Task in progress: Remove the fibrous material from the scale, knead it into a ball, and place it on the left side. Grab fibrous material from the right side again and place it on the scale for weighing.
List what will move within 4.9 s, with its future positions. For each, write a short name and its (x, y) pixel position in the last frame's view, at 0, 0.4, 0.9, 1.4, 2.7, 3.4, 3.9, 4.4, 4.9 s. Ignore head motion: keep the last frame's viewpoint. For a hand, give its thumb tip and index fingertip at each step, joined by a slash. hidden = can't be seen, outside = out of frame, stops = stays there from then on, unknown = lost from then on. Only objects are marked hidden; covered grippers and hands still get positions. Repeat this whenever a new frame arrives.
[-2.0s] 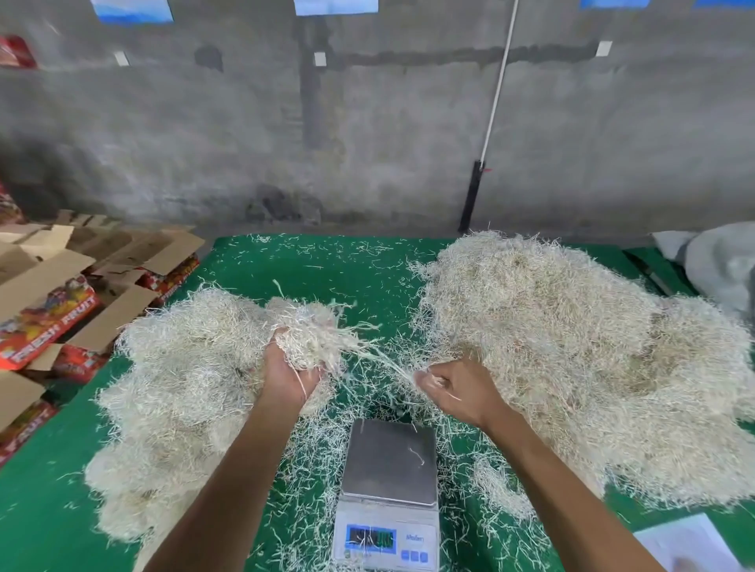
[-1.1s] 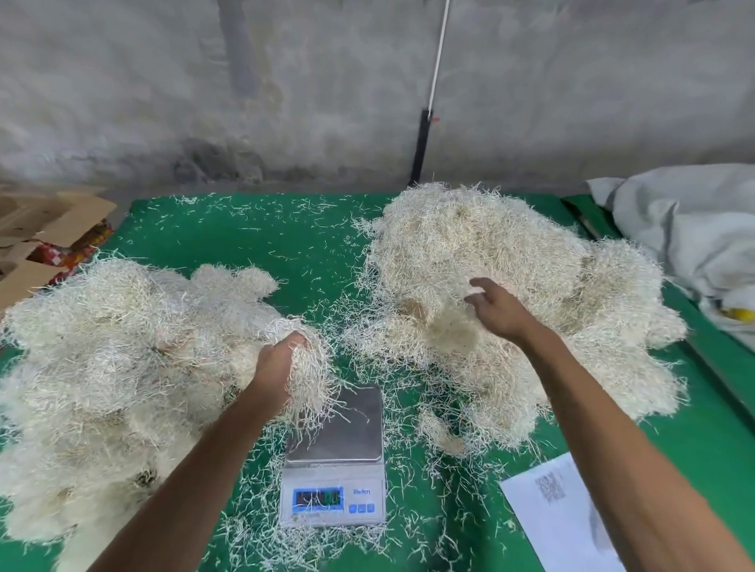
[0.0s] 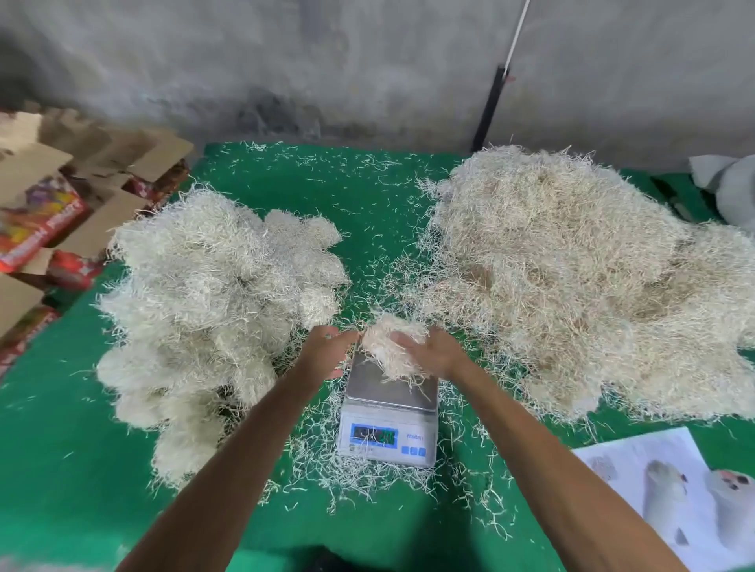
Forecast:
clump of pale shredded fibers: (392, 346) (392, 362) (392, 362) (392, 362) (291, 257) (148, 223) (171, 198) hidden hidden
left hand: (359, 332)/(341, 330) (341, 358)/(339, 357) (335, 355)/(338, 353) (333, 354)/(337, 354) (306, 268)/(325, 267) (101, 210)/(118, 208) (194, 212)/(197, 208) (436, 246)/(434, 233) (517, 262)/(497, 244)
right hand: (394, 333)/(413, 345) (445, 309)/(448, 320) (448, 351)/(454, 349) (404, 353)/(436, 332) (279, 235)/(273, 222) (170, 253)/(173, 208) (218, 213)/(225, 196) (457, 249)/(472, 234) (492, 289)/(513, 261)

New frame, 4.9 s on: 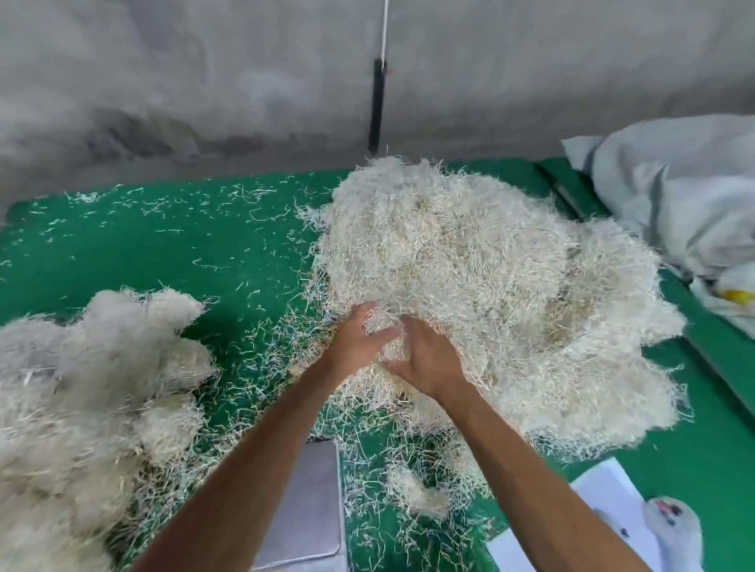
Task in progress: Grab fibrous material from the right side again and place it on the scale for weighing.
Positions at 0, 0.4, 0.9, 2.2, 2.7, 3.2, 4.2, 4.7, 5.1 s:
clump of pale shredded fibers: hidden (380, 308) (380, 321) (339, 307) (303, 275) (370, 346) (342, 295) (303, 318) (311, 324)
left hand: (401, 329)/(379, 302) (376, 306)/(383, 297) (387, 362)/(373, 284) (331, 279)/(322, 279) (274, 246)/(278, 260) (350, 325)/(342, 330) (335, 318)/(334, 290) (314, 318)/(317, 323) (307, 328)/(300, 340)
right hand: (382, 361)/(402, 317) (373, 296)/(386, 289) (376, 304)/(377, 307) unknown

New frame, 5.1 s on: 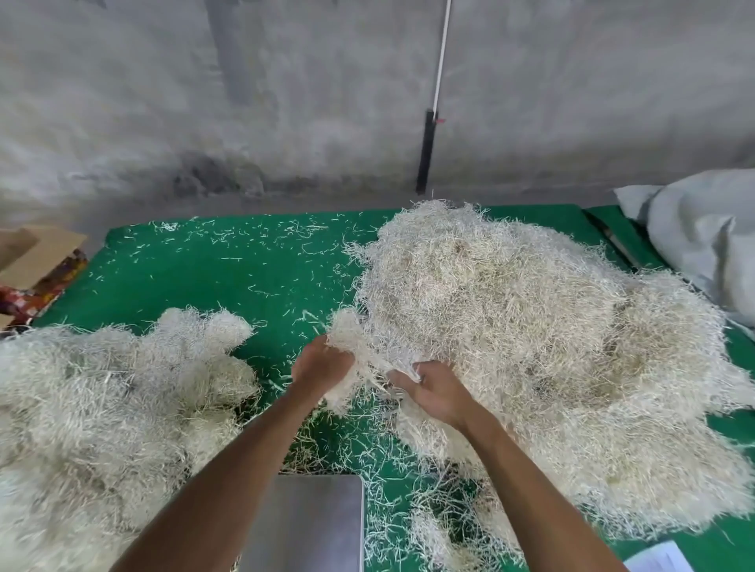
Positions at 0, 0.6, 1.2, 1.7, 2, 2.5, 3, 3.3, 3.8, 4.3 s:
clump of pale shredded fibers: (348, 354) (325, 334) (310, 395) (275, 497) (289, 514) (279, 544) (279, 544) (279, 544) (279, 544) (258, 483)
left hand: (344, 358)/(336, 368) (327, 339)/(319, 335) (316, 388)/(292, 392) (224, 511)/(228, 488) (192, 567)/(198, 564) (233, 557)/(235, 519) (261, 544)/(249, 516) (201, 558)/(207, 569) (196, 537)/(204, 569) (251, 465)/(240, 432)
right hand: (392, 373)/(419, 393) (408, 360)/(413, 388) (362, 419)/(379, 378) (308, 463)/(328, 429) (329, 520)/(337, 521) (313, 506)/(354, 483) (340, 503)/(352, 489) (373, 506)/(362, 517) (334, 498)/(340, 492) (272, 468)/(291, 436)

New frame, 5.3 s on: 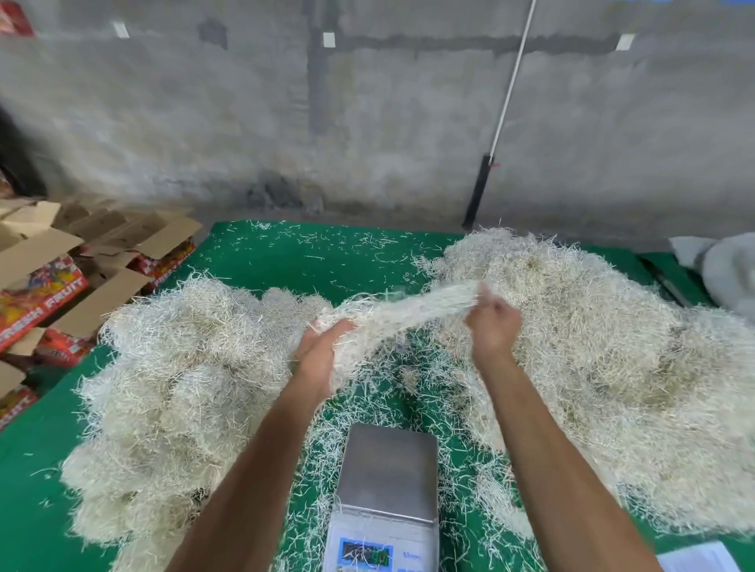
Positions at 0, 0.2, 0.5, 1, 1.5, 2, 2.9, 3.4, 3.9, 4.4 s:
clump of pale shredded fibers: (354, 334) (345, 332) (326, 319) (351, 367) (392, 396) (386, 449) (383, 464) (383, 464) (384, 439) (387, 425)
left hand: (358, 318)/(317, 323) (336, 318)/(305, 333) (341, 348)/(306, 359) (365, 354)/(338, 322) (402, 369)/(360, 361) (368, 439)/(355, 415) (351, 463)/(349, 459) (351, 426)/(327, 411) (409, 417)/(365, 401) (400, 419)/(376, 376)
right hand: (476, 294)/(467, 313) (495, 285)/(480, 296) (467, 299)/(450, 302) (510, 309)/(523, 317) (536, 351)/(543, 343) (402, 445)/(424, 417) (445, 459)/(450, 446) (432, 442)/(440, 448) (408, 443)/(397, 452) (442, 367)/(444, 393)

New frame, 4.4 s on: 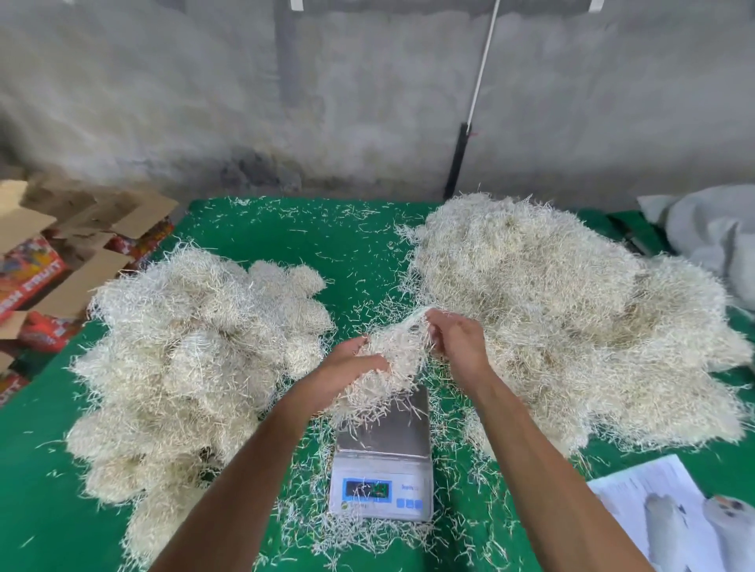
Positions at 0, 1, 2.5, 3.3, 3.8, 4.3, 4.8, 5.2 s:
clump of pale shredded fibers: (380, 372) (356, 362) (361, 401) (375, 381) (380, 395) (376, 419) stops
left hand: (392, 362)/(367, 331) (353, 369)/(350, 347) (361, 387)/(345, 387) (373, 370)/(356, 376) (393, 388)/(367, 360) (349, 400)/(340, 394) (343, 403)/(333, 397) (338, 403)/(332, 399)
right hand: (428, 315)/(431, 339) (420, 368)/(430, 355) (540, 343)/(530, 337) (524, 355)/(546, 298) (392, 373)/(412, 370) (429, 374)/(427, 393) (411, 386)/(422, 392) (410, 386)/(422, 391)

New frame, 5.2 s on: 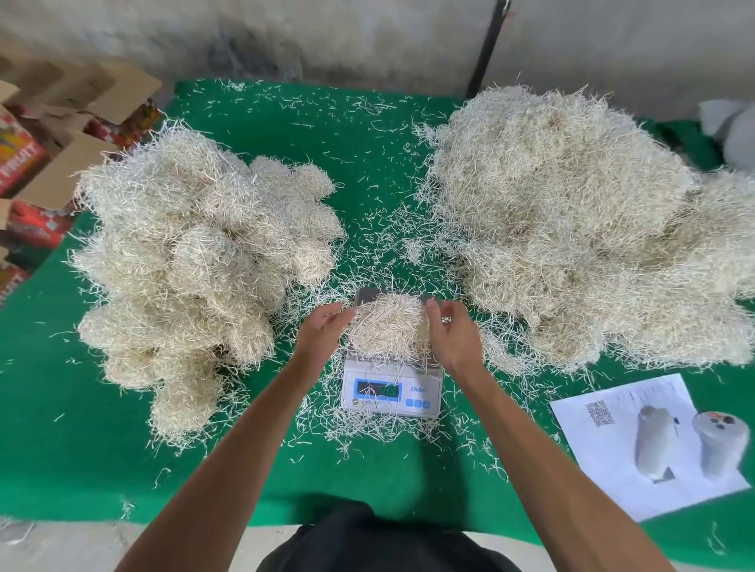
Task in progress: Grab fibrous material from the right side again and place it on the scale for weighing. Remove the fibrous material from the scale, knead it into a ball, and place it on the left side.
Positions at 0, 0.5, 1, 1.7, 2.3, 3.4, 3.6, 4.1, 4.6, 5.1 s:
clump of pale shredded fibers: (388, 327) (373, 302) (315, 238) (326, 300) (334, 340) stops
clump of pale shredded fibers: hidden hidden hidden hidden hidden (473, 209) (468, 211) (471, 183) (455, 202) (417, 151)
left hand: (353, 309)/(346, 306) (362, 274)/(372, 281) (294, 231)/(324, 220) (282, 287)/(317, 301) (340, 290)/(349, 293) (465, 226)/(449, 207) (469, 155)/(468, 169) (465, 130)/(448, 151) (482, 192)/(441, 173) (435, 104)/(447, 123)
right hand: (430, 296)/(439, 303) (381, 264)/(392, 276) (308, 247)/(303, 214) (315, 251)/(323, 275) (371, 259)/(372, 279) (487, 212)/(484, 223) (480, 237)/(503, 194) (528, 177)/(498, 204) (505, 179)/(502, 188) (528, 201)/(524, 208)

